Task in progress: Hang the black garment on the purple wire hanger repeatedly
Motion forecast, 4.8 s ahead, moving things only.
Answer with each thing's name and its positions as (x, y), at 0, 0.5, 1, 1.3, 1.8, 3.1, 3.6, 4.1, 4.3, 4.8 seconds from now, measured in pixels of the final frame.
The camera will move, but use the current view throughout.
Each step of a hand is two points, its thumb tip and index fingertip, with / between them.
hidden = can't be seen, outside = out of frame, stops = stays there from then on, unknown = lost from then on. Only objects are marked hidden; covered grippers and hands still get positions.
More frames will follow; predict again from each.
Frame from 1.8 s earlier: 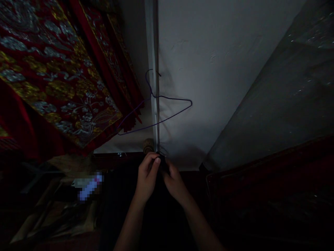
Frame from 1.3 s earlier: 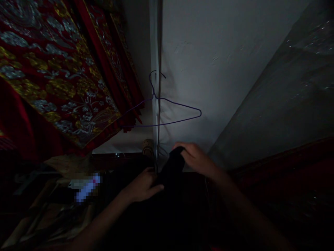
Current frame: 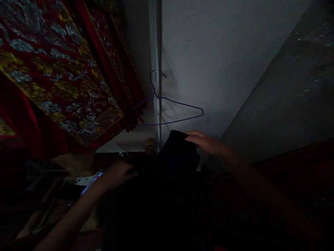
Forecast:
black garment: (159, 185) (146, 174) (155, 175) (156, 174) (154, 171) (162, 160) (171, 151) (153, 168) (155, 163) (163, 171)
purple wire hanger: (156, 104) (156, 104) (157, 105) (157, 105) (156, 105) (154, 102) (143, 94) (138, 145) (136, 150) (177, 99)
left hand: (136, 174)/(134, 176) (127, 154)/(125, 156) (124, 136)/(121, 145) (124, 138)/(126, 140) (130, 116)/(131, 107) (130, 113)/(130, 108) (130, 110)/(129, 108) (147, 138)/(146, 138) (153, 148)/(151, 147) (119, 128)/(129, 129)
right hand: (181, 138)/(180, 143) (172, 118)/(168, 118) (182, 123)/(178, 125) (181, 124)/(178, 126) (176, 128)/(174, 132) unknown

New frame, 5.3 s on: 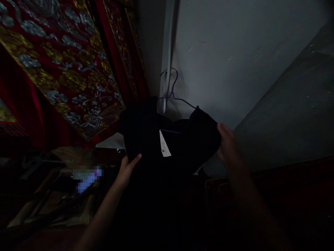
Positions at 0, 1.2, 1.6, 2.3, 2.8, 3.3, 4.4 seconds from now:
black garment: (164, 167) (152, 162) (151, 162) (149, 163) (161, 157) (164, 158) (156, 166)
left hand: (142, 154)/(141, 151) (139, 170)/(137, 168) (141, 174)/(139, 170) (135, 169)/(128, 163) (162, 171)/(163, 173) (163, 163)/(163, 160) (129, 148)/(130, 150)
right hand: (216, 123)/(214, 125) (167, 162)/(170, 159) (163, 160)/(162, 165) (166, 168)/(166, 174) (164, 169)/(162, 176) (166, 113)/(162, 119) (168, 164)/(166, 173)

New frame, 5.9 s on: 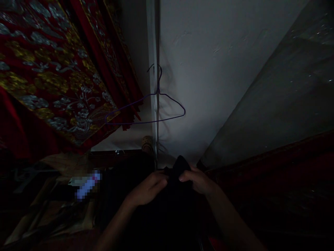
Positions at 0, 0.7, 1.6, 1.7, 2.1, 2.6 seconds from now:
black garment: (170, 199) (160, 175) (164, 171) (164, 171) (166, 156) (169, 159)
purple wire hanger: (157, 101) (157, 101) (170, 95) (169, 95) (158, 95) (156, 96)
left hand: (168, 182)/(174, 187) (148, 173)/(149, 174) (134, 124)/(134, 126) (137, 121)/(136, 123) (131, 106)/(137, 107) (128, 106)/(131, 97)
right hand: (179, 177)/(174, 171) (168, 114)/(165, 119) (186, 123)/(195, 132) (185, 124)/(193, 133) (210, 109)/(209, 111) (202, 119)/(193, 125)

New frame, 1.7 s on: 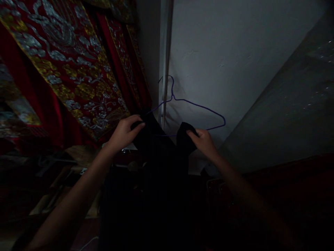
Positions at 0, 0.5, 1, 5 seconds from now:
black garment: (164, 171) (167, 158) (169, 160) (161, 155)
purple wire hanger: (172, 106) (167, 105) (164, 106) (162, 104)
left hand: (145, 125)/(144, 126) (141, 111)/(146, 112) (138, 111)/(142, 104) (136, 160)/(139, 160)
right hand: (187, 131)/(194, 140) (212, 119)/(212, 121) (202, 128)/(194, 133) (211, 114)/(203, 116)

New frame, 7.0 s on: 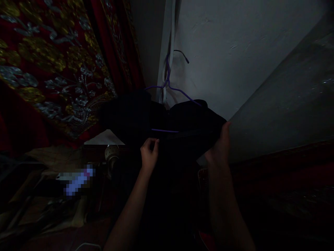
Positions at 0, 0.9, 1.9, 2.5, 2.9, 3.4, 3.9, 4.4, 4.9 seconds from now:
black garment: (168, 153) (164, 155) (164, 156) (162, 149) (169, 156) (165, 153) (157, 159) (167, 195) (168, 179)
left hand: (158, 140)/(159, 143) (165, 171)/(168, 175) (160, 169)/(161, 166) (166, 168)/(165, 166) (161, 138)/(163, 126) (152, 109)/(152, 109) (129, 141)/(130, 148) (176, 154)/(180, 153) (161, 168)/(152, 167)

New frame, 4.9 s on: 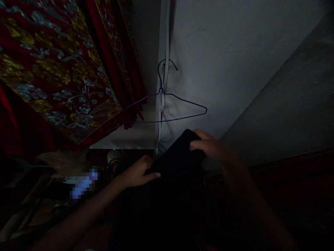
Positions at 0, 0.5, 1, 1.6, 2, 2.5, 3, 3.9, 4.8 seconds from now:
black garment: (167, 185) (151, 174) (156, 173) (158, 173) (167, 162) (172, 159) (174, 157) (165, 177) (157, 157)
purple wire hanger: (161, 100) (161, 100) (161, 100) (166, 102) (165, 100) (160, 99) (158, 91) (157, 140) (167, 96)
left hand: (160, 173)/(153, 172) (128, 149)/(126, 150) (134, 139)/(131, 143) (141, 120)/(143, 109) (134, 109)/(138, 108) (142, 106)/(142, 103) (128, 106)/(130, 108) (187, 140)/(188, 122) (140, 148)/(135, 142)
right hand: (186, 145)/(189, 144) (178, 124)/(178, 127) (191, 125)/(195, 132) (186, 130)/(182, 130) (205, 111)/(203, 114) unknown

